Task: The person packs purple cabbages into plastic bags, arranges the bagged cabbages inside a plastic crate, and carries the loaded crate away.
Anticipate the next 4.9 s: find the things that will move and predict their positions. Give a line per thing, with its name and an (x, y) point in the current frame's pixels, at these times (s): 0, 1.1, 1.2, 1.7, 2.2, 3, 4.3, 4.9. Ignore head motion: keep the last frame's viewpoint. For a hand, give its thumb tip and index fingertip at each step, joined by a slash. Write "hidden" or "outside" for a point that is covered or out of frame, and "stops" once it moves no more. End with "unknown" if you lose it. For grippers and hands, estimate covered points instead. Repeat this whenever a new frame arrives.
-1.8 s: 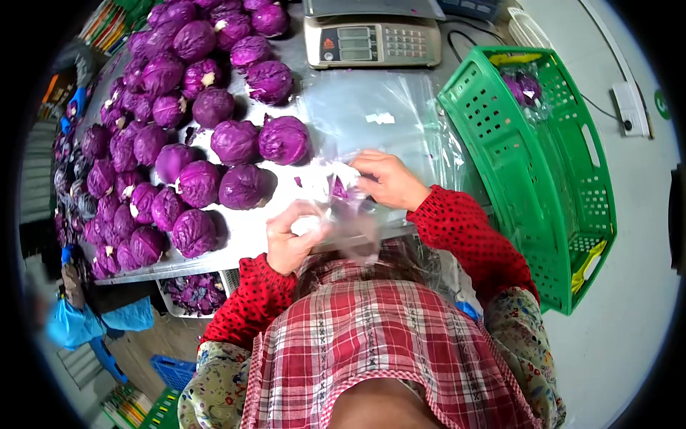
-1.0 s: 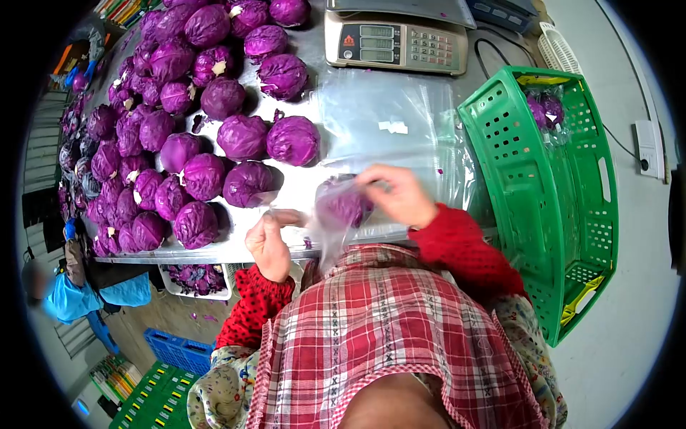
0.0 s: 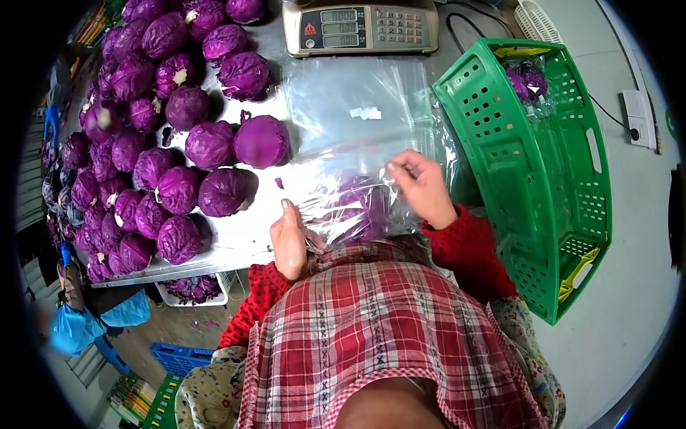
purple cabbage: (359, 206) (361, 200) (360, 214) (396, 178) (548, 128) (543, 133) stops
purple cabbage: (133, 77) (133, 77) (133, 77) (133, 77) (133, 77) (128, 79) (416, 230) (409, 208)
clear plastic bag: (348, 204) (358, 201) (356, 217) (388, 180) (544, 126) (542, 135) stops
left hand: (283, 199)/(315, 211) (302, 173)/(297, 185) (309, 199)/(304, 196) (382, 221)/(378, 177) (403, 156)/(390, 128) (132, 66)/(113, 85) (371, 191)/(374, 180) (366, 195)/(387, 168)
right hand: (388, 173)/(386, 173) (410, 178)/(411, 171) (397, 201)/(395, 189) (439, 201)/(438, 156) (570, 138)/(555, 134) (398, 69)/(396, 43) (438, 196)/(404, 196) (441, 179)/(412, 167)

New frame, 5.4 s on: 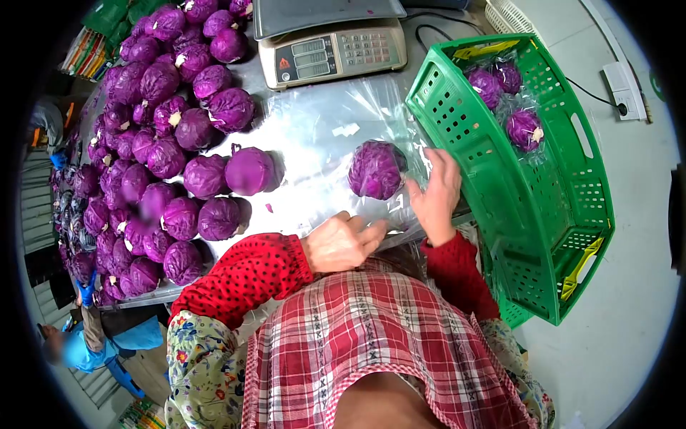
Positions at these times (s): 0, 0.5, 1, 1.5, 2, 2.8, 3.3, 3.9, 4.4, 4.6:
purple cabbage: (376, 169) (356, 177) (349, 216) (349, 216) (349, 216) (349, 216) (346, 233) (533, 140) (513, 121) (512, 119)
clear plastic bag: (375, 184) (378, 171) (359, 274) (371, 312) (364, 307) (356, 228) (353, 236) (537, 130) (515, 119) (514, 124)
left hand: (357, 238)/(381, 222) (293, 204)/(295, 190) (307, 327)/(308, 325) (336, 350)/(334, 351) (304, 324)/(303, 308) (283, 208)/(303, 223) (309, 246)/(303, 247) (452, 176)/(464, 163) (283, 130)/(268, 114) (173, 109)/(144, 105)
right hand: (412, 172)/(431, 158) (451, 121)/(448, 113) (423, 274)/(425, 256) (355, 356)/(363, 348) (462, 322)/(467, 311) (409, 246)/(432, 201) (379, 210)/(379, 199) (536, 163)/(532, 127) (536, 118)/(524, 123) (541, 120)/(551, 119)

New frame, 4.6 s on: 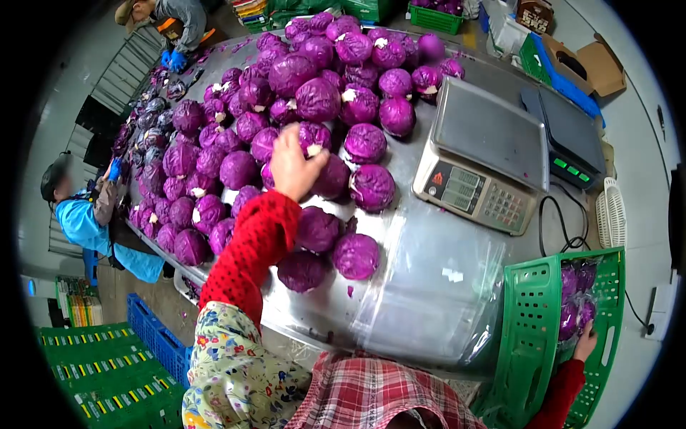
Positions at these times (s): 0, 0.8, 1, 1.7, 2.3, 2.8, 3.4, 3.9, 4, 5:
purple cabbage: (318, 100) (439, 242) (456, 289) (459, 322) (470, 388) (436, 382) (442, 354) (446, 328) (446, 328) (414, 341)
purple cabbage: (292, 75) (292, 75) (296, 70) (447, 109) (460, 113) (470, 117) stops
clear plastic bag: hidden hidden hidden hidden hidden hidden hidden (443, 326) (444, 338) (420, 383)
left hand: (329, 152)/(303, 124) (332, 83)/(300, 57) (308, 84)/(291, 46) (438, 131)/(463, 95) (413, 338)/(427, 324) (421, 343)/(424, 338) (450, 317)/(447, 309) (439, 361)/(463, 354) (423, 368)/(451, 364) (373, 404)/(364, 401)
right hand: (587, 321)/(595, 321) (477, 221)/(440, 214) (489, 270)/(450, 265) (498, 273)/(463, 260) (492, 379)/(472, 361) (472, 346)/(446, 333) (357, 298)/(357, 279) (473, 349)/(503, 335) (481, 341)/(494, 332) (478, 387)/(480, 381)

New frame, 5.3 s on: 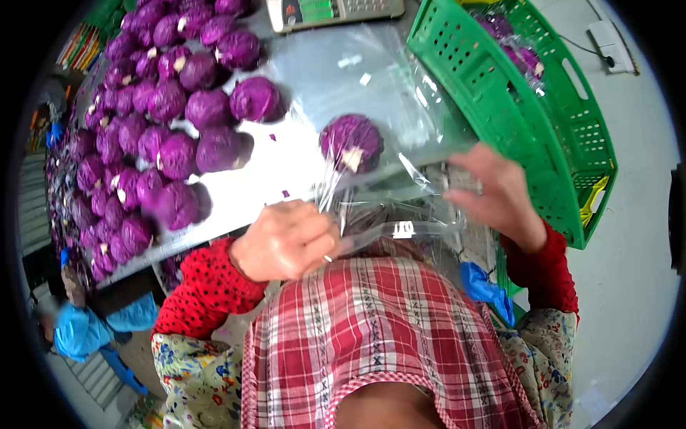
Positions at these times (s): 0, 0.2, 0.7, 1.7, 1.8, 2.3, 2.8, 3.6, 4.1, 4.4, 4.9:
purple cabbage: (350, 144) (350, 144) (350, 144) (345, 147) (337, 155) (405, 93) hidden hidden hidden hidden hidden
purple cabbage: outside outside outside outside outside outside outside outside (466, 153) (439, 179) (411, 154)
clear plastic bag: (381, 193) (369, 192) (389, 210) (344, 148) (340, 159) (427, 60) hidden hidden hidden hidden hidden
left hand: (332, 239)/(323, 237) (337, 247)/(332, 245) (325, 256)/(329, 230) (280, 139)/(289, 157) (288, 159)/(290, 169) (362, 89)/(363, 78) (393, 97)/(387, 77) (381, 132)/(373, 125) (366, 133)/(366, 121) (370, 135)/(369, 118) (371, 117)/(376, 105)
right hand: (445, 194)/(443, 170) (379, 255)/(376, 234) (471, 260)/(466, 244) (388, 123)/(388, 121) (377, 144)/(376, 138) (430, 105)/(445, 58) (522, 84)/(512, 75) outside (513, 140)/(475, 129) (487, 168)/(446, 154) (459, 139)/(429, 131)

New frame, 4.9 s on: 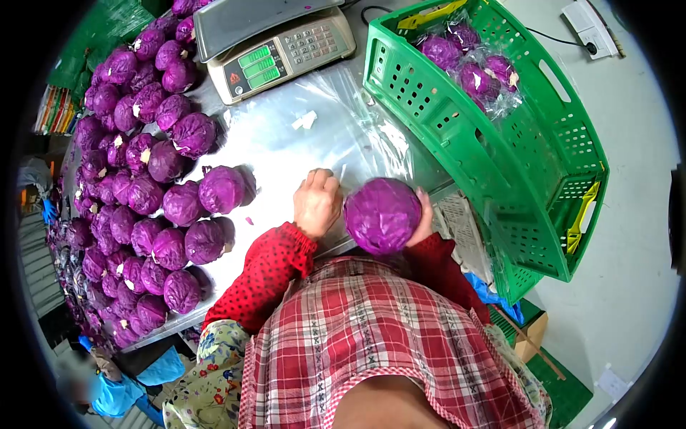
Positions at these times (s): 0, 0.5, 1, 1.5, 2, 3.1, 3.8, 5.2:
purple cabbage: (383, 216) (370, 207) (361, 199) (332, 196) (318, 222) (323, 275) (323, 275) (314, 236)
clear plastic bag: hidden (345, 161) (348, 182) (341, 196) (319, 216) (333, 295) (347, 296) (320, 238)
left hand: (335, 193)/(337, 180) (318, 212)/(323, 190) (348, 228)/(377, 186) (322, 260)/(339, 236) (263, 253)/(254, 255) (325, 344)/(312, 353) (321, 339)/(315, 347) (250, 238)/(271, 241)
right hand: (430, 190)/(400, 184) (408, 173)/(374, 177) (372, 218)/(378, 176) (359, 152)/(371, 138) (373, 161)/(368, 156) (340, 361)/(339, 348) (340, 359)/(351, 349) (343, 192)/(348, 192)

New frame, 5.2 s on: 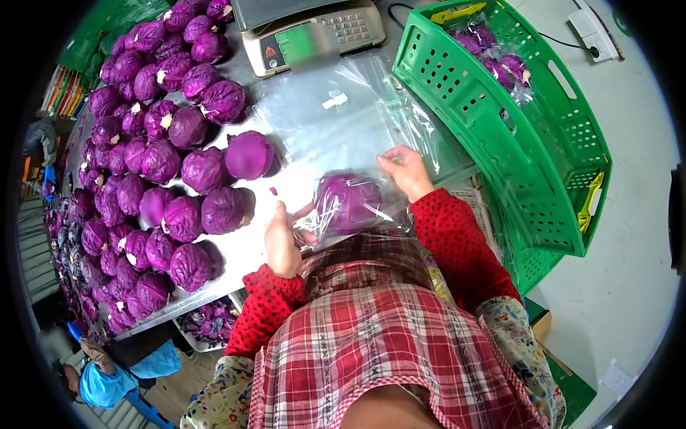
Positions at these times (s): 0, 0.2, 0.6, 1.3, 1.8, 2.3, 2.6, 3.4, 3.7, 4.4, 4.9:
purple cabbage: (347, 203) (340, 208) (368, 179) (540, 109) stops
purple cabbage: (175, 72) (175, 72) (175, 72) (175, 72) (176, 75) (367, 101) (444, 191) (395, 198) (394, 173) (374, 137) (363, 136)
clear plastic bag: (352, 207) (344, 212) (359, 178) (538, 108) (541, 119) stops
clear plastic bag: hidden hidden hidden hidden hidden hidden hidden (369, 132) (367, 130) (382, 138) (379, 146)
left hand: (279, 202)/(300, 208) (300, 222)/(297, 213) (333, 196)/(340, 181) (243, 93)/(226, 94) (171, 64)/(160, 81) (294, 107)/(279, 86) (358, 175)/(352, 149) (351, 168)/(353, 157) (342, 180)/(346, 166) (378, 172)/(395, 143) (335, 181)/(326, 180)
right hand: (376, 162)/(381, 164) (370, 181)/(369, 172) (401, 169)/(397, 135) (548, 113)/(544, 117) (408, 34)/(404, 15) (387, 65)/(342, 75) (468, 164)/(439, 162) (420, 157)/(388, 168) (420, 141)/(386, 148) (410, 136)/(432, 104) (405, 107)/(402, 103)

